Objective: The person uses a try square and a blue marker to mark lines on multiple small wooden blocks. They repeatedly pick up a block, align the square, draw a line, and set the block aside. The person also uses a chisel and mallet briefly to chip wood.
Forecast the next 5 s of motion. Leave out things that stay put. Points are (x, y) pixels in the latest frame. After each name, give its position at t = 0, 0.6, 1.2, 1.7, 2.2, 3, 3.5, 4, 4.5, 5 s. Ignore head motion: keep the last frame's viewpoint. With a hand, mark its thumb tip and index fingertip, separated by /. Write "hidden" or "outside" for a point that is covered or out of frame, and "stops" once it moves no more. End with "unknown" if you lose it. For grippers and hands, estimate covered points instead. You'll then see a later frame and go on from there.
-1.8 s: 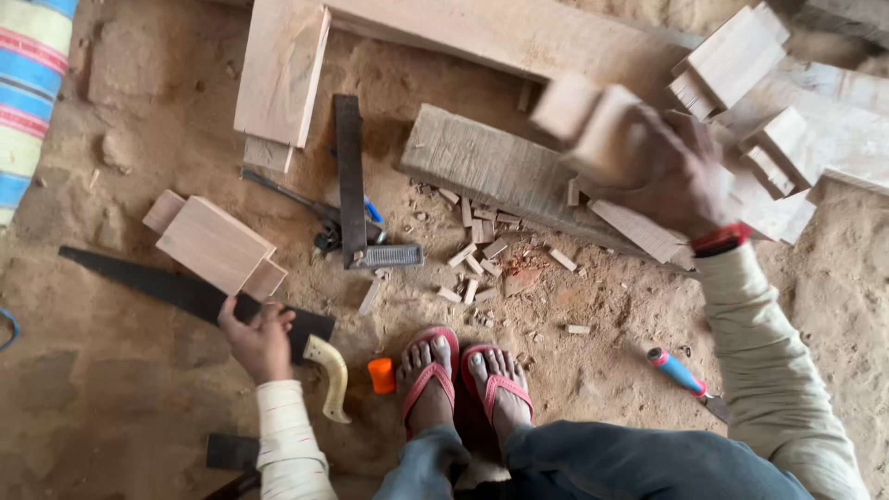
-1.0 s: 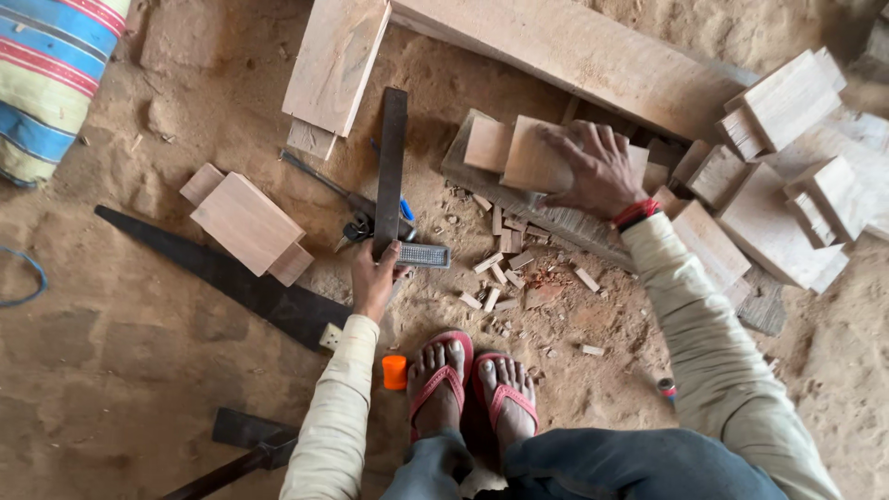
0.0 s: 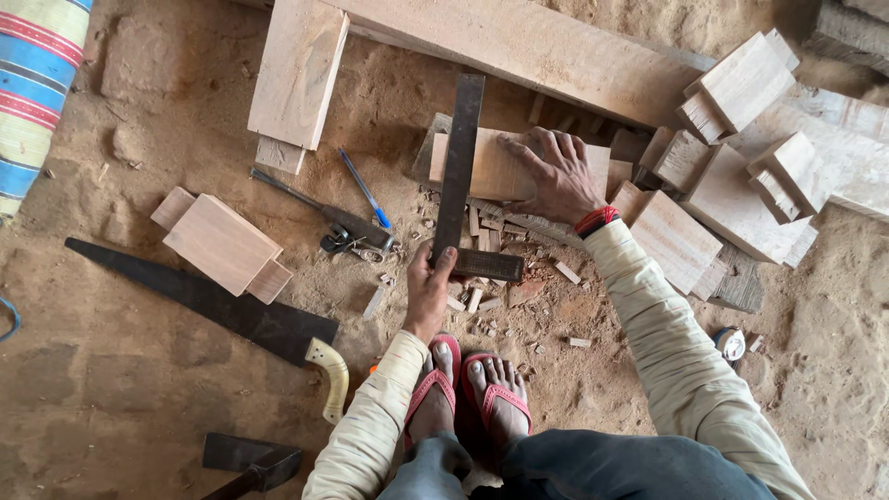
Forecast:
metal try square: (454, 192) (458, 193) (457, 202) (455, 199) (452, 200) (451, 199) (431, 190) (325, 186) (347, 197) (399, 189)
blue marker pen: (365, 190) (365, 190) (364, 189) (370, 130) (439, 159) (418, 213) (426, 220) (359, 244) (366, 255) (392, 249)
long tenoned wooden block: (528, 167) (531, 167) (535, 173) (533, 172) (536, 174) (536, 172) (534, 173) (553, 96) (519, 118) (536, 156)
left hand: (451, 251)/(457, 249) (460, 246)/(451, 218) (356, 209)/(377, 185) (383, 147)/(370, 143) (443, 154)/(440, 151) (416, 223)/(404, 237) (423, 230)/(427, 240) (351, 235)/(355, 227) (367, 244)/(373, 237) (404, 242)/(410, 247)
right hand: (503, 216)/(504, 136) (441, 195)/(456, 137) (447, 196)/(462, 144) (446, 197)/(461, 146) (442, 197)/(455, 140) (446, 188)/(453, 138) (466, 208)/(465, 134) (526, 87)/(651, 1) (500, 168)/(490, 98) (478, 194)/(497, 96)

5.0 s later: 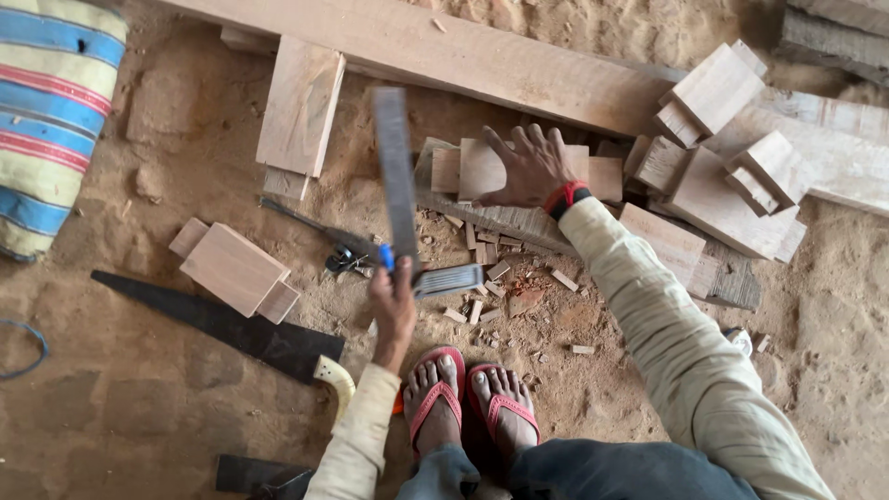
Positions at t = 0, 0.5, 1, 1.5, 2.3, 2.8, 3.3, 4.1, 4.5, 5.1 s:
metal try square: (399, 211) (449, 217) (445, 220) (444, 222) (444, 221) (292, 253) (202, 294) (344, 231) (382, 228) (463, 233)
blue marker pen: (386, 258) (429, 244) (415, 236) (414, 159) (430, 235) (281, 290) (214, 358) (331, 278) (364, 267) (443, 253)
long tenoned wooden block: (525, 172) (520, 173) (524, 179) (525, 180) (527, 179) (513, 172) (223, 231) stops
short tenoned wooden block: (664, 246) (664, 246) (664, 246) (664, 246) (664, 246) (664, 246) (664, 246) (530, 168) (513, 201) (527, 202)
left hand: (404, 259)/(411, 265) (447, 249)/(452, 252) (427, 236)/(429, 259) (436, 149)/(429, 139) (441, 236)/(441, 241) (310, 282)/(314, 284) (250, 337)/(251, 343) (359, 273)/(359, 277) (394, 269)/(399, 274) (459, 261)/(456, 275)
right hand: (472, 211)/(484, 120) (463, 213)/(464, 126) (437, 199)/(443, 146) (436, 200)/(442, 146) (432, 200)/(438, 144) (494, 226)/(483, 140) (369, 244)/(364, 188) (509, 198)/(509, 135) (488, 236)/(474, 167) (456, 223)/(458, 168)

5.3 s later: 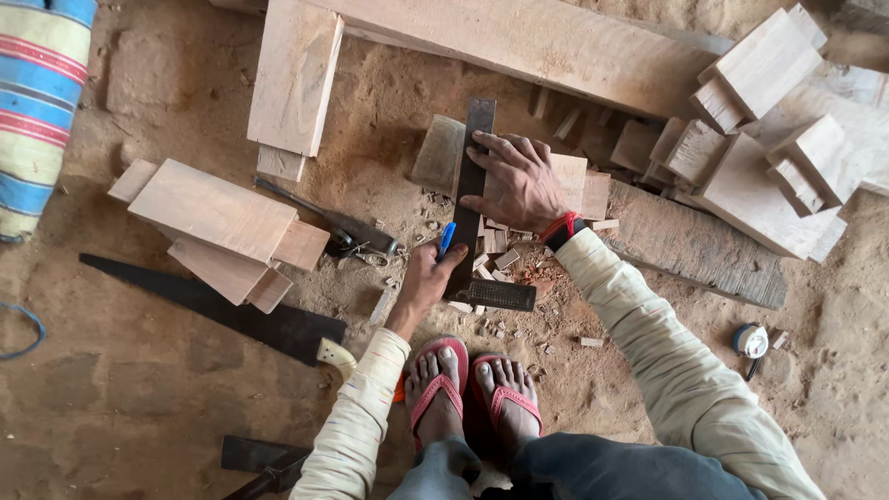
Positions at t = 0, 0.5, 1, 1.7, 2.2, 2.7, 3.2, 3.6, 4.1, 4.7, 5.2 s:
metal try square: (468, 219) (463, 221) (462, 223) (461, 218) (347, 214) (407, 225) (480, 220) (462, 216) (481, 222) stops
blue marker pen: (446, 239) (384, 182) (427, 193) (418, 264) (319, 282) (374, 287) (440, 273) (424, 266) (448, 272) (436, 260) (450, 204)
short tenoned wooden block: (542, 187) (541, 188) (537, 188) (539, 190) (537, 166) (538, 182) (547, 190) stops
left hand: (464, 248)/(463, 258) (390, 159)/(410, 174) (454, 182)/(450, 170) (448, 252)/(445, 238) (341, 255)/(336, 242) (398, 263)/(396, 251) (467, 259)/(466, 246) (450, 250)/(449, 237) (472, 259)/(469, 246) (455, 242)/(457, 235) (463, 196)/(459, 182)
right hand: (464, 206)/(474, 148) (463, 208)/(473, 154) (460, 208)/(469, 153) (459, 207)/(469, 148) (547, 131)/(571, 117) (513, 235)/(506, 157) (502, 231)/(522, 152) (505, 232)/(526, 156) (498, 216)/(513, 143) (477, 219)/(482, 151) (477, 216)/(480, 151)

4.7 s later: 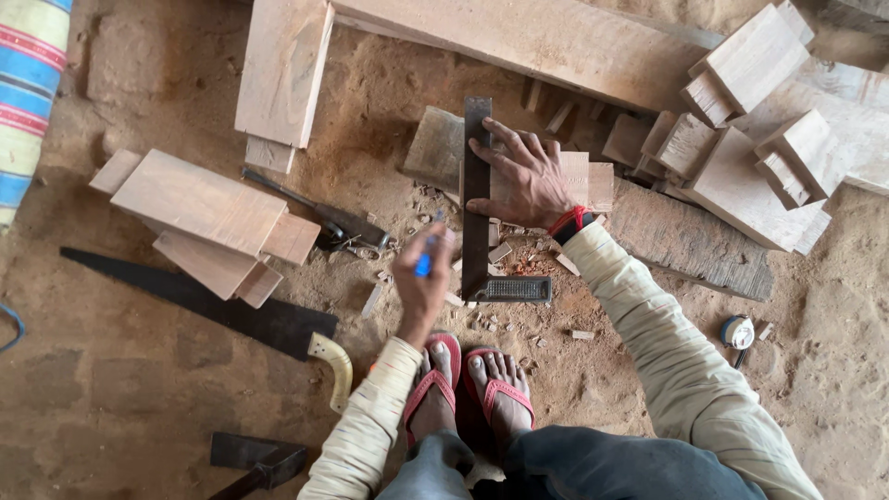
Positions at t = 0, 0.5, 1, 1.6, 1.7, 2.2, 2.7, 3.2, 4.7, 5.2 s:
metal try square: (476, 219) (474, 221) (472, 218) (239, 235) (154, 266) (204, 246) (284, 228) (396, 216) (448, 213) (448, 213)
blue marker pen: (428, 253) (443, 196) (441, 257) (266, 306) (214, 347) (235, 330) (279, 303) (367, 280) (405, 179) (401, 222)
short tenoned wooden block: (542, 186) (541, 186) (541, 185) (499, 178) (411, 168) (292, 205) stops
long tenoned wooden block: (683, 144) (683, 144) (683, 144) (683, 144) (683, 144) (671, 161) (659, 177) (546, 178) stops
left hand: (447, 235)/(449, 228) (455, 189)/(451, 174) (460, 243)/(455, 236) (286, 280)/(269, 278) (238, 314)/(208, 315) (254, 306)/(239, 302) (311, 277)/(304, 270) (399, 259)/(394, 248) (422, 159)/(422, 149) (429, 213)/(425, 224)
right hand: (469, 212)/(474, 143) (469, 208)/(473, 143) (469, 204)/(472, 143) (500, 232)/(493, 148) (428, 220)/(421, 141) (608, 177)/(649, 98) (631, 220)/(642, 146) (454, 217)/(463, 115) (451, 202)/(458, 164) (449, 201)/(457, 165)

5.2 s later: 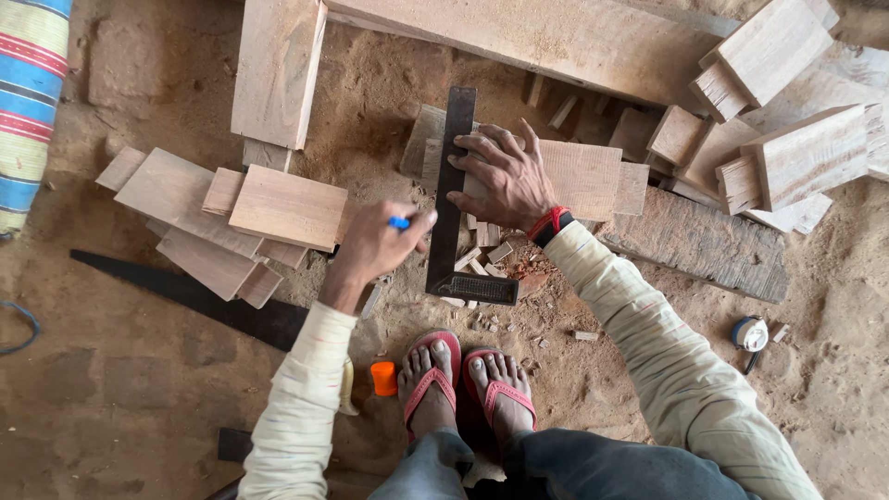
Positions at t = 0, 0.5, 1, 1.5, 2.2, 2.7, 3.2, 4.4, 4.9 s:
metal try square: (447, 212) (448, 211) (341, 226) (365, 229) (420, 213) (440, 208) (437, 209) (418, 206) (266, 219)
blue marker pen: (400, 222) (420, 259) (330, 291) (348, 297) (387, 277) (403, 267) (380, 202) (386, 278) (274, 342)
long tenoned wooden block: (542, 179) (541, 179) (568, 255) (551, 172) (529, 163) (531, 165) (531, 168) (527, 165) (413, 171)
left hand: (428, 213)/(424, 224) (443, 252)/(434, 233) (350, 268)/(341, 256) (365, 276)/(356, 262) (413, 258)/(407, 244) (430, 250)/(423, 236) (391, 181)/(394, 172) (405, 257)/(404, 245) (295, 295)/(286, 283)
right hand: (448, 201)/(457, 163) (456, 209)/(457, 156) (540, 283)/(536, 213) (538, 216)/(560, 134) (469, 208)/(474, 110) (450, 218)/(437, 152) (455, 211)/(439, 159) (484, 209)/(474, 138) (430, 217)/(410, 142)

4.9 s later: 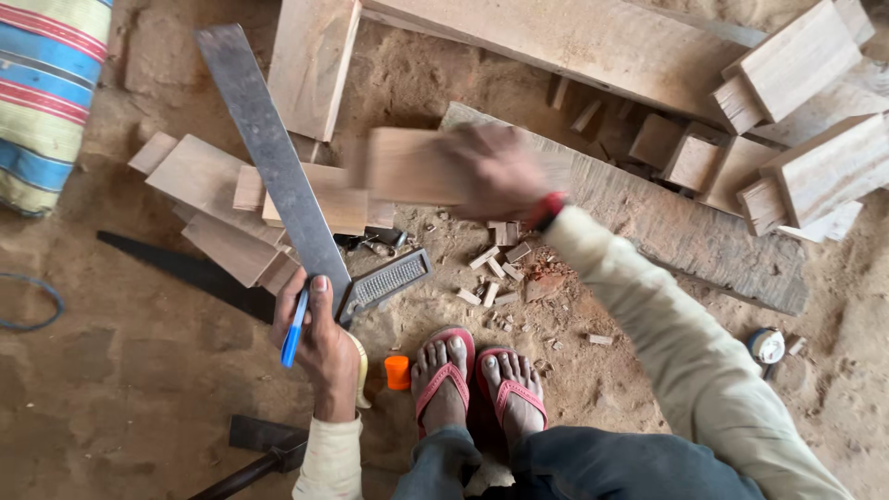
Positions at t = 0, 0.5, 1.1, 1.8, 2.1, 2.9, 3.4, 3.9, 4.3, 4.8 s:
metal try square: (294, 206) (310, 245) (390, 229) (450, 218) (484, 209) (479, 216) (478, 217) (479, 214) (435, 198) (439, 216)
blue marker pen: (296, 326) (293, 347) (353, 308) (402, 271) (440, 254) (418, 269) (452, 169) (443, 256) (394, 257) (402, 263)
long tenoned wooden block: (438, 167) (292, 203) stops
short tenoned wooden block: (796, 62) (796, 62) (786, 16) (553, 172) (551, 172) (554, 176) stops
left hand: (319, 282)/(309, 270) (322, 304)/(310, 295) (381, 282)/(376, 267) (435, 259)/(435, 246) (470, 251)/(470, 240) (442, 244)/(449, 250) (471, 150)/(472, 143) (463, 235)/(458, 228) (415, 238)/(418, 226) (418, 247)/(417, 236)
right hand: (450, 213)/(435, 138) (599, 98)/(654, 36) (698, 60)/(740, 15) (585, 218)/(556, 148) (521, 206)/(517, 130) (491, 206)/(493, 155) (490, 205)/(490, 155) (489, 204)/(491, 153) (543, 168)/(561, 136) (567, 255)/(513, 185)

